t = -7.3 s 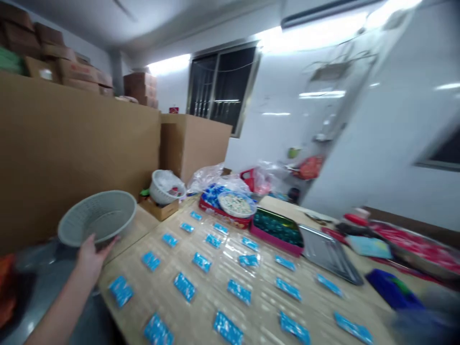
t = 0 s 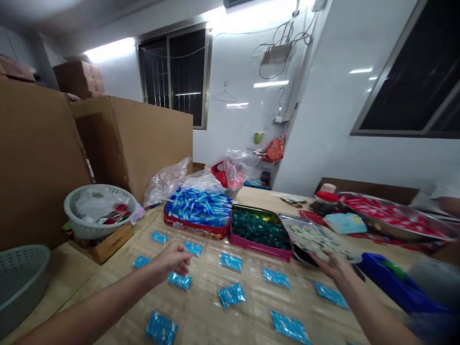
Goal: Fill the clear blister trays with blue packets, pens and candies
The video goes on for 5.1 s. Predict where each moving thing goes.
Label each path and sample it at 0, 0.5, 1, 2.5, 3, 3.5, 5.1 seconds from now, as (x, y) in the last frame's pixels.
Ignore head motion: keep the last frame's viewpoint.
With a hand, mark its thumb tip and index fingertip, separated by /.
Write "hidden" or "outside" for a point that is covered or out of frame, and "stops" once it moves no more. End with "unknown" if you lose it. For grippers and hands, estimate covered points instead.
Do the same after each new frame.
round plate of white candies: (323, 250) (313, 242) stops
bunch of blue pens: hidden hidden hidden hidden (221, 279) (235, 302) hidden
left hand: (193, 256)/(187, 259) (209, 224)/(215, 213) (217, 223)/(222, 213) unknown

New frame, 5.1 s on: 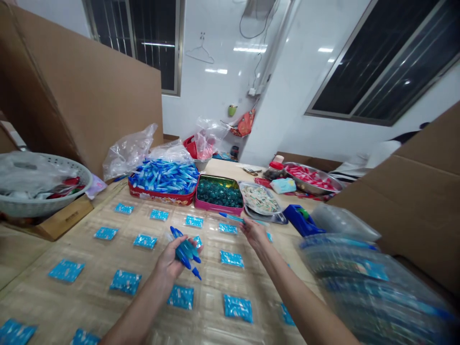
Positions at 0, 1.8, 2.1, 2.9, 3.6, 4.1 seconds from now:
bunch of blue pens: hidden hidden (145, 248) (104, 253) (96, 247) (91, 248)
blue pen: (232, 218) (222, 216) stops
right hand: (240, 215)/(245, 219) (167, 226)/(171, 225) (146, 243)/(151, 239) (158, 210)/(156, 208) (104, 233)/(111, 234) unknown

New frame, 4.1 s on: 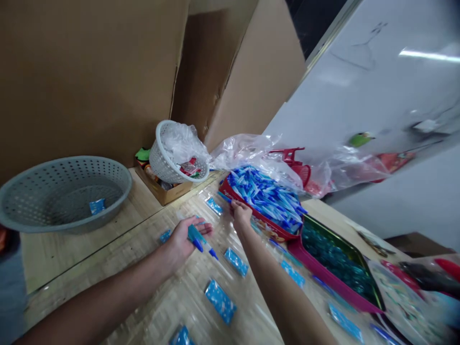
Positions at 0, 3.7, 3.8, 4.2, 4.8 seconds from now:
bunch of blue pens: (199, 240) (216, 219) hidden hidden hidden
bunch of blue pens: hidden hidden hidden (279, 203) (238, 242)
left hand: (198, 216)/(203, 217) (232, 206)/(231, 207) unknown

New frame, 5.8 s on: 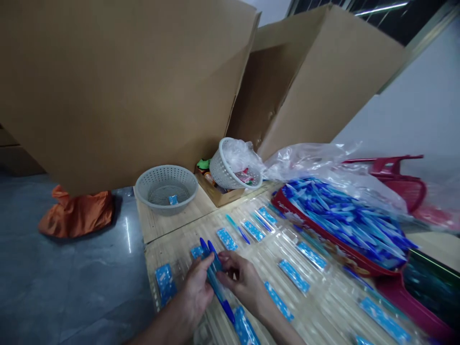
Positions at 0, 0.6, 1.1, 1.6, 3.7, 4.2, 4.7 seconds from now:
bunch of blue pens: (216, 280) (194, 304) outside outside hidden hidden hidden
blue pen: hidden hidden (182, 262) (173, 261) hidden hidden (193, 279)
bunch of blue pens: hidden hidden hidden hidden hidden (398, 197) (293, 299)
left hand: (214, 252)/(216, 254) (193, 269)/(199, 265) (179, 291)/(186, 288) (170, 290)/(177, 289) (351, 230)/(363, 229) (434, 221)/(421, 212) (309, 287)/(301, 277)
right hand: (218, 270)/(217, 259) (204, 258)/(206, 257) (192, 276)/(190, 267) (182, 271)/(184, 271) unknown

